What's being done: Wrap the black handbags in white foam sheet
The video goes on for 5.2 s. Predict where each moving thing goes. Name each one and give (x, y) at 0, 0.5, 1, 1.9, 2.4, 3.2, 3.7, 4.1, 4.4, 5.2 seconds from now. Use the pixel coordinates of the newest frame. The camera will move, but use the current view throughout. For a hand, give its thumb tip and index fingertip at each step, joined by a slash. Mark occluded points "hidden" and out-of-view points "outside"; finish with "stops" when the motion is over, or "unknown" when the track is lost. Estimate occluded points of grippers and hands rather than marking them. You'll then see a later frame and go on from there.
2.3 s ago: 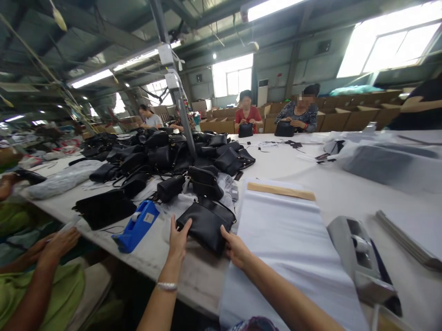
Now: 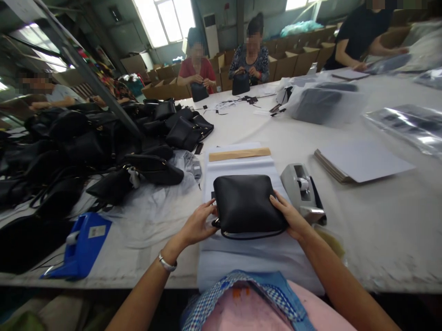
black handbag: (247, 205) (250, 197) (245, 198) (250, 215) (251, 220) (252, 213) (252, 222) stops
white foam sheet: (249, 248) (249, 248) (249, 248) (249, 248) (249, 248) (243, 175) (240, 157) (254, 170) (257, 192) (261, 262)
left hand: (216, 227)/(220, 218) (199, 211)/(208, 199) (248, 267)/(251, 244) (245, 299)/(242, 298) (243, 232)/(247, 215) (240, 219)/(242, 204) (231, 161)/(234, 144) (233, 167)/(232, 167) (230, 196)/(237, 196) (249, 230)/(253, 213)
right hand: (271, 197)/(270, 190) (273, 192)/(272, 184) (267, 192)/(267, 186) (275, 212)/(272, 201) (274, 214)/(272, 205) (268, 153)/(271, 151) (280, 160)/(274, 150) (284, 170)/(281, 150) (272, 191)/(256, 187) (276, 234)/(261, 229)

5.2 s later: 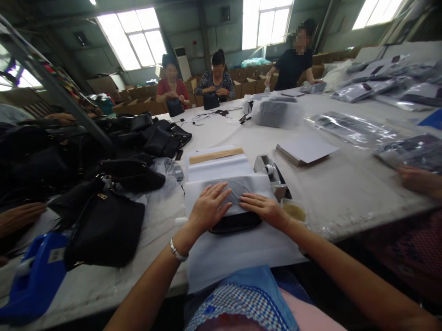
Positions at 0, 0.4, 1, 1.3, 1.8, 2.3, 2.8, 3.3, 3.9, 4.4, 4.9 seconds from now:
white foam sheet: (231, 198) (237, 206) (234, 211) (236, 220) (233, 206) (229, 206) (228, 208) (230, 208) (225, 207) stops
piece of clear tape: hidden hidden hidden hidden hidden hidden hidden hidden hidden (283, 195) (273, 190)
left hand: (229, 206)/(231, 193) (233, 225)/(236, 208) (230, 220)/(231, 203) (227, 202)/(229, 210) (220, 202)/(222, 198) (213, 203)/(215, 196) (232, 209)/(236, 204) (235, 210)/(236, 195) stops
right hand: (252, 207)/(239, 205) (268, 244)/(256, 230) (266, 241)/(262, 243) (249, 198)/(248, 199) (244, 192)/(245, 193) (243, 191)/(245, 192) (242, 190)/(245, 191) (272, 174)/(272, 170) (280, 177)/(279, 178) (284, 195)/(286, 200) (281, 193)/(274, 195)

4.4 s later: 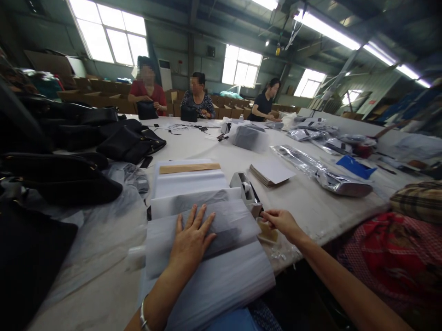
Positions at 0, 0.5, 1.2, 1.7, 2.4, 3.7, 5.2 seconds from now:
white foam sheet: (206, 228) (202, 228) (202, 229) (203, 230) (204, 228) (200, 230) (191, 234)
piece of clear tape: (260, 214) (254, 209) (216, 200) (222, 206) stops
piece of clear tape: hidden hidden hidden hidden (262, 211) (272, 212) (190, 224)
left hand: (211, 233)/(214, 215) (210, 233)/(213, 216) (212, 232)/(214, 215) (210, 232)/(214, 215) (206, 232)/(214, 215) (210, 231)/(213, 213) (189, 224)/(193, 223)
right hand: (262, 214)/(262, 220) (262, 212)/(255, 215) (220, 207)/(224, 197) (253, 194)/(254, 197) (263, 213)/(259, 218) (279, 215)/(271, 213) (200, 224)/(191, 229)

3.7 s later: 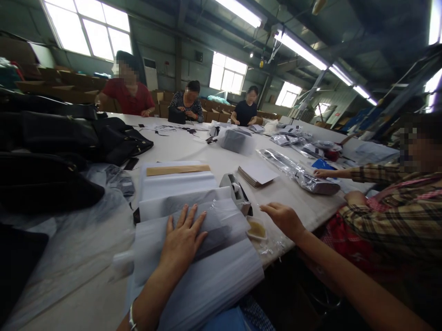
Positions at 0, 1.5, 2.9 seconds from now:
white foam sheet: (192, 230) (184, 233) (194, 230)
piece of clear tape: (260, 210) (183, 223) (186, 208)
left hand: (202, 231)/(205, 213) (183, 223)/(185, 223) (180, 222)/(185, 210)
right hand: (266, 211)/(259, 211) (193, 223)/(184, 229) (190, 207)/(206, 198)

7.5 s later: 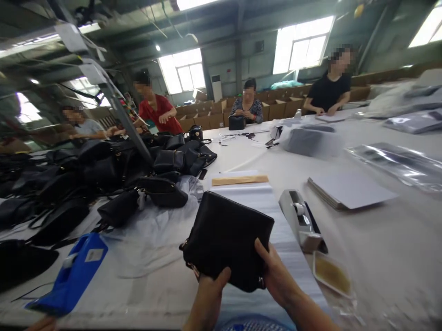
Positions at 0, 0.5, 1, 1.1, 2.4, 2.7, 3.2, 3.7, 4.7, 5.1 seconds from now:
black handbag: (229, 241) (249, 229) (244, 227) (245, 229) (244, 227) (243, 224) (242, 220) (242, 220) (242, 226) (248, 232)
white foam sheet: (266, 221) (266, 221) (266, 221) (266, 221) (266, 221) (239, 196) (235, 196) (235, 196) (231, 191) (241, 191)
left hand: (225, 266)/(215, 242) (194, 237)/(196, 224) (204, 234)/(201, 229) (200, 240)/(204, 242) (241, 231)/(246, 216) (240, 232)/(244, 217) (241, 229)/(243, 217) (242, 229)/(243, 217) (237, 227)/(243, 213) (233, 196)/(240, 180)
right hand: (255, 238)/(249, 227) (269, 218)/(262, 218) (266, 218)/(267, 210) (271, 226)/(273, 213) (268, 201)/(269, 204) (249, 183)/(247, 186) (246, 190)/(242, 186) (245, 183)/(245, 182) (247, 190)/(248, 189) (251, 202)/(242, 194)

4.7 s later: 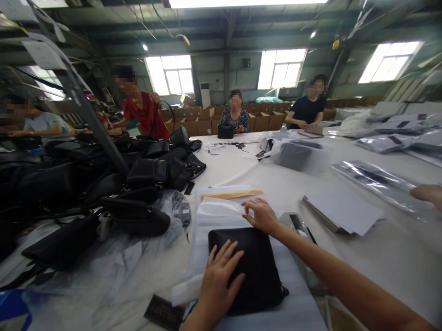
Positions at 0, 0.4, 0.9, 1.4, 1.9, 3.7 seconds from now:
black handbag: (243, 271) (252, 280) stops
white foam sheet: (228, 219) (247, 228) (255, 265) (260, 277) (270, 294) (269, 314)
left hand: (236, 271)/(243, 250) (231, 225)/(239, 205) (233, 279)/(240, 275) (226, 290)/(240, 279) (255, 298)/(260, 278) (255, 312)/(254, 297)
right hand: (245, 214)/(247, 214) (252, 234)/(243, 224) (278, 272)/(261, 260) (277, 290)/(261, 284) (281, 299)/(265, 294) (281, 283)/(280, 287)

